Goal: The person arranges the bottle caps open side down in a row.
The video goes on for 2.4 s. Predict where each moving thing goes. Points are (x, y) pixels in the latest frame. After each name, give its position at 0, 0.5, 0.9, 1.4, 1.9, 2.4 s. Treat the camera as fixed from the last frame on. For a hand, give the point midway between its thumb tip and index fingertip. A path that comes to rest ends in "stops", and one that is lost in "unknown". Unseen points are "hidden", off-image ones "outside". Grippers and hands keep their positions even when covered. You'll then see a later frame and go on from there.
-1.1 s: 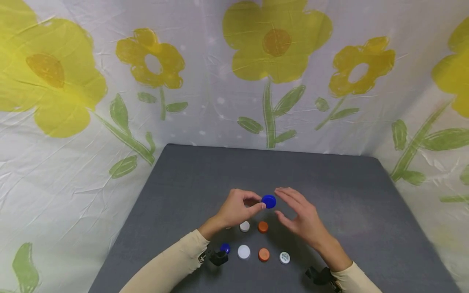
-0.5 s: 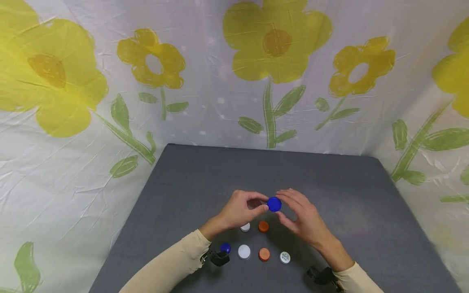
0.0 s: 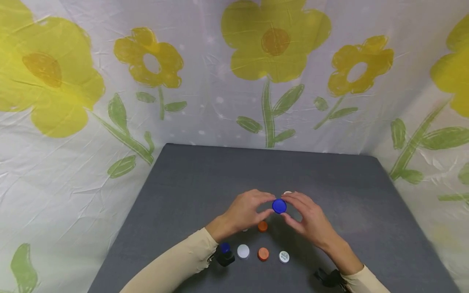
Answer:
blue bottle cap: (279, 206) (282, 218) (282, 225) stops
left hand: (270, 206) (274, 218) (273, 226) (272, 227) (271, 227) (272, 215)
right hand: (277, 207) (280, 218) (280, 225) (279, 228) (279, 227) (287, 217)

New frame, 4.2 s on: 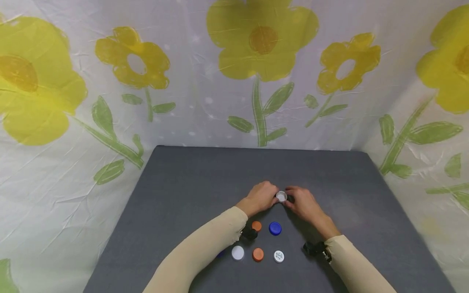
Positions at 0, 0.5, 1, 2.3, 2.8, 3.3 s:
white bottle cap: (281, 196) (281, 193) (275, 193) (253, 202) (251, 201) (252, 195)
left hand: (272, 198) (271, 194) (267, 193) (246, 204) (244, 204) (241, 195)
right hand: (280, 197) (280, 193) (273, 194) (253, 203) (251, 202) (250, 197)

